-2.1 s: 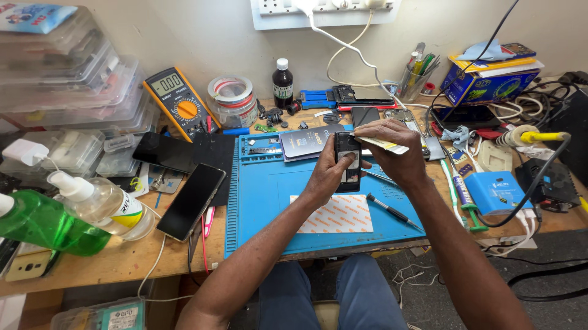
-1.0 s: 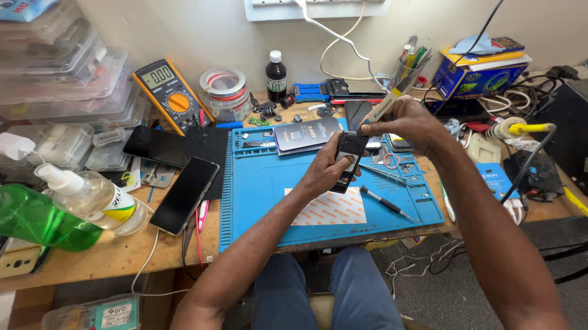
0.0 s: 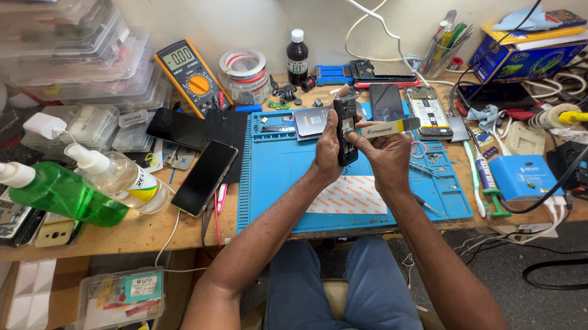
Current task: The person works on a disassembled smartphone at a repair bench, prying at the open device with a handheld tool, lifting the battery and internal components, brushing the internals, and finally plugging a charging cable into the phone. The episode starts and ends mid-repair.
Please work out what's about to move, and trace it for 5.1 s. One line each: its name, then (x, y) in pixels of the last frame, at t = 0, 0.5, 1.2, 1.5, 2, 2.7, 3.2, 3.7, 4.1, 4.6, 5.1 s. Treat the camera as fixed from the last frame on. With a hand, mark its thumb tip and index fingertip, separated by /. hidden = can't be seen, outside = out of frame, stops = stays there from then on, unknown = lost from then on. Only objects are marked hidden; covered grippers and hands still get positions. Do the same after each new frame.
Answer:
black phone body (front housing with keypad): (345, 131) (348, 133) (352, 137) (343, 134) (340, 128) (340, 133) (334, 127) (342, 128) (335, 128) (329, 124) (335, 126)
black plastic rear phone frame: (346, 131) (349, 133) (353, 137) (346, 134) (341, 128) (342, 133) (335, 127) (342, 129) (336, 128) (330, 125) (335, 126)
flat metal pry tool with yellow label: (388, 128) (388, 129) (389, 133) (369, 164) (383, 147) (384, 154) (384, 159) (376, 156) (371, 174) (378, 163) (373, 156)
left hand: (328, 110)/(345, 89) (332, 112)/(347, 90) (336, 117)/(353, 95) (334, 114)/(335, 90) (322, 110)/(334, 86) (326, 115)/(327, 90) (311, 107)/(331, 92) (321, 107)/(342, 90) (313, 108)/(333, 94) (306, 107)/(325, 92) (311, 106)/(332, 89)
right hand: (350, 137)/(357, 126) (351, 139)/(356, 131) (354, 145)/(358, 137) (352, 148)/(355, 141) (347, 156)/(351, 148) (348, 158)/(349, 151) (354, 162)/(355, 153) (353, 168)/(350, 158) (351, 171)/(347, 160) (346, 164)/(346, 153) (348, 165)/(344, 154)

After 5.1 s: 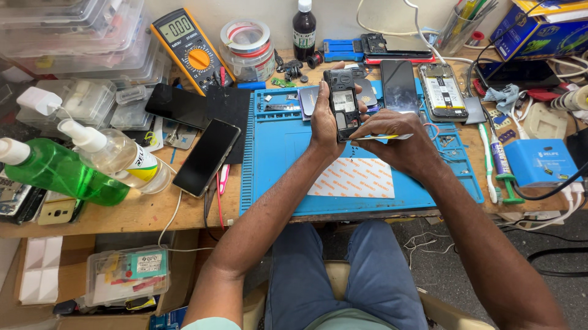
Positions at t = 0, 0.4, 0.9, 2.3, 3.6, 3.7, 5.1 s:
black phone body (front housing with keypad): (343, 105) (344, 106) (333, 102) (227, 72) (329, 96) (330, 96) (342, 113)
black plastic rear phone frame: (344, 105) (345, 106) (333, 102) (316, 129) (282, 139) stops
phone circuit board with small screen: hidden hidden hidden (231, 74) (330, 98) (331, 98) (343, 114)
flat metal pry tool with yellow label: (383, 138) (377, 143) (397, 154) (403, 137) (403, 137) (403, 137) (398, 90)
black and silver precision screwdriver: (432, 186) (432, 186) (432, 186) hidden (458, 141) (458, 141) (475, 145)
left hand: (318, 82)/(341, 65) (320, 84)/(343, 68) (306, 86)/(335, 80) (200, 75)/(209, 48) (296, 67)/(330, 49) (297, 68)/(332, 49) (310, 80)/(348, 72)
right hand: (356, 147)/(352, 135) (353, 149)/(348, 140) (365, 136)/(369, 131) (342, 152)/(342, 135) (451, 149)/(453, 131) (432, 149)/(436, 133) (365, 90)/(370, 83)

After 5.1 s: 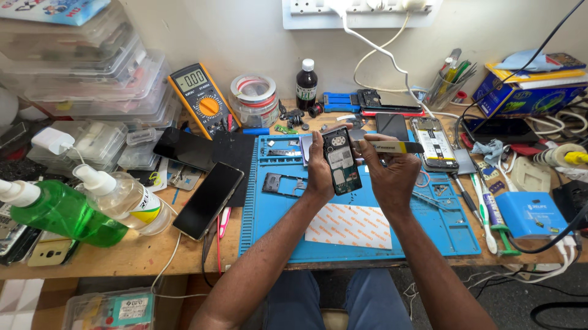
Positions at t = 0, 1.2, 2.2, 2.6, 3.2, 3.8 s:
black phone body (front housing with keypad): (341, 161) (335, 157) (357, 159) (346, 160) (356, 170) (360, 178)
phone circuit board with small screen: (342, 163) (336, 159) (359, 159) (346, 158) (356, 169) (360, 177)
flat metal pry tool with yellow label: (393, 147) (393, 170) (421, 144) (406, 212) (409, 216) (409, 216)
long metal tweezers: (426, 198) (426, 198) (426, 198) (426, 198) (469, 163) (440, 158)
left hand: (311, 131)/(346, 125) (303, 129)/(340, 122) (334, 140)/(375, 141) (337, 136)/(362, 124) (344, 140)/(374, 137) (350, 146)/(378, 149)
right hand: (363, 143)/(367, 137) (362, 171)/(365, 167) (395, 150)/(393, 143) (409, 216)/(410, 201) (442, 176)/(442, 166) (395, 153)/(401, 147)

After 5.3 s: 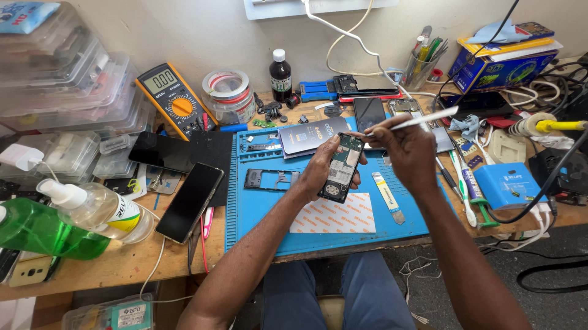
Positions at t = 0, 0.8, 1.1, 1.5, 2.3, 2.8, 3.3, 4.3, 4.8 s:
black phone body (front housing with keypad): (341, 168) (342, 169) (342, 169) (343, 170) (350, 183) (343, 181) (340, 182) (339, 161) (328, 155)
phone circuit board with small screen: (342, 166) (343, 167) (343, 167) (345, 168) (351, 181) (344, 179) (341, 179) (339, 160) (329, 153)
long metal tweezers: (412, 122) (401, 129) (395, 125) (397, 122) (375, 100) (383, 126) (376, 158) (414, 125) (389, 151)
left hand: (335, 137)/(361, 137) (330, 136)/(359, 146) (332, 136)/(360, 148) (333, 137)/(361, 148) (350, 149)/(375, 162) (329, 135)/(365, 136) (326, 133)/(367, 141) (320, 131)/(352, 130) (303, 127)/(333, 117)
right hand: (376, 129)/(378, 129) (363, 133)/(367, 127) (360, 133)/(362, 128) (361, 132)/(363, 126) (364, 116)/(363, 122) (360, 148)/(357, 143) (354, 169)/(352, 159) (376, 133)/(377, 127) (358, 150)/(365, 147)

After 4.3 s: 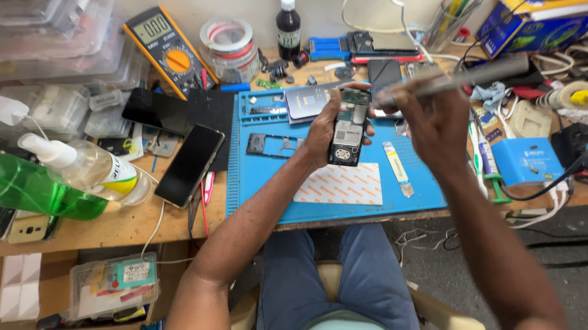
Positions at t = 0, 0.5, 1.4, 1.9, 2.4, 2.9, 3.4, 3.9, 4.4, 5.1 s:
black phone body (front housing with keypad): (349, 126) (339, 119) (339, 120) (346, 130) (343, 124) (276, 127) (270, 143) stops
phone circuit board with small screen: (349, 126) (338, 118) (338, 119) (347, 128) (389, 100) (415, 174) (370, 185) (318, 163) (312, 166) (311, 166)
long metal tweezers: (450, 82) (408, 115) (398, 114) (359, 103) (479, 94) (476, 207) (407, 249) (477, 191) (378, 232) (370, 233)
left hand: (330, 92)/(365, 93) (312, 87)/(346, 76) (316, 86)/(349, 77) (325, 92)/(364, 86) (325, 89)/(360, 87) (300, 112)/(304, 107) (324, 165)/(327, 144) (290, 153)/(317, 135) (282, 155)/(309, 137) (281, 157)/(309, 139)
right hand: (395, 95)/(396, 89) (372, 115)/(379, 112) (406, 104)/(392, 110) (361, 110)/(360, 86) (416, 100)/(432, 91) (436, 175)/(444, 161) (392, 206)/(403, 209) (457, 180)/(417, 188) (348, 219)/(345, 210) (340, 220)/(339, 211)

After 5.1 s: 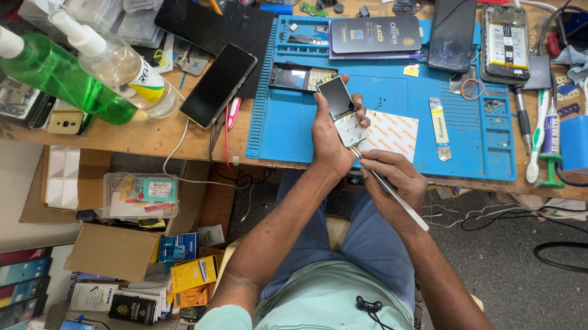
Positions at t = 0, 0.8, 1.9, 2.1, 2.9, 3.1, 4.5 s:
phone circuit board with small screen: (343, 110) (341, 111) (338, 112) (338, 112) (332, 111) (331, 111) (350, 105)
long metal tweezers: (390, 190) (389, 189) (386, 192) (388, 191) (381, 193) (378, 194) (418, 178)
left hand: (312, 94)/(347, 79) (310, 96)/(345, 81) (306, 98)/(340, 81) (307, 97)/(339, 79) (302, 103)/(329, 81) (302, 103)/(328, 84) (372, 133)/(346, 88)
right hand: (361, 172)/(363, 161) (361, 171)/(362, 162) (359, 171)/(361, 163) (360, 170)/(362, 162) (355, 166)/(359, 160) (354, 166)/(358, 160) (383, 148)/(387, 135)

